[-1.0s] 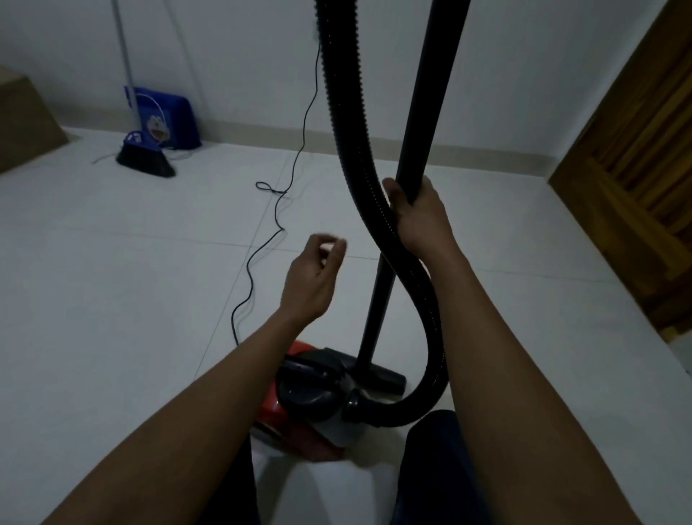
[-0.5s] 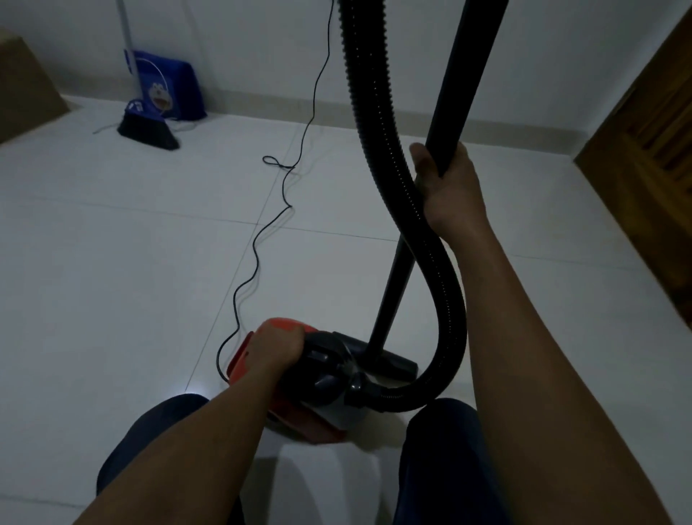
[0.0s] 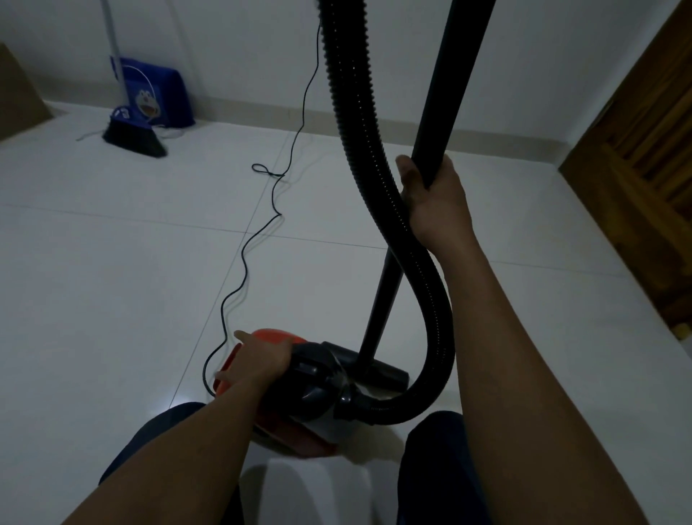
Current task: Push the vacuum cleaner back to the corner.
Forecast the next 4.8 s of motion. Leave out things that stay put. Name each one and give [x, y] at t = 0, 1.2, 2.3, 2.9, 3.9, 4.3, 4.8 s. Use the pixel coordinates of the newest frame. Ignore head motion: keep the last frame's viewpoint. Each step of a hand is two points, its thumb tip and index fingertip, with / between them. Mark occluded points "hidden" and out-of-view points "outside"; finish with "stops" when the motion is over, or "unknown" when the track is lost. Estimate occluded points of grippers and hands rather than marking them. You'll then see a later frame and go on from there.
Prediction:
red and black vacuum cleaner body: [290, 392] [290, 392] [290, 392] [290, 392] [293, 395] [268, 301] hidden
black vacuum wand with floor nozzle: [426, 168] [425, 169] [421, 166] [415, 168] [422, 169] outside hidden
left hand: [288, 334]/[232, 331] [279, 339]/[239, 318] [269, 338]/[244, 319] [272, 342]/[244, 318] [307, 330]/[287, 354] [325, 297]/[317, 291] outside
right hand: [401, 157]/[408, 164] [403, 154]/[410, 160] [400, 152]/[407, 159] [395, 153]/[403, 160] [401, 150]/[409, 157] outside unknown

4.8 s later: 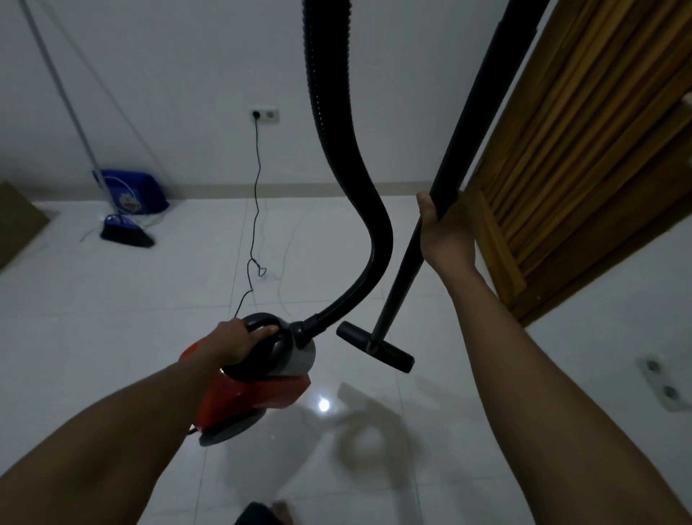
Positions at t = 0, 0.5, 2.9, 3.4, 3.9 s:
red and black vacuum cleaner body: [249, 377] [291, 261] hidden hidden [449, 129]
black vacuum wand with floor nozzle: [443, 197] [455, 108] hidden hidden [488, 130]
left hand: [276, 326]/[255, 336] [315, 223]/[304, 233] unknown
right hand: [427, 188]/[441, 188] [437, 99]/[446, 116] unknown

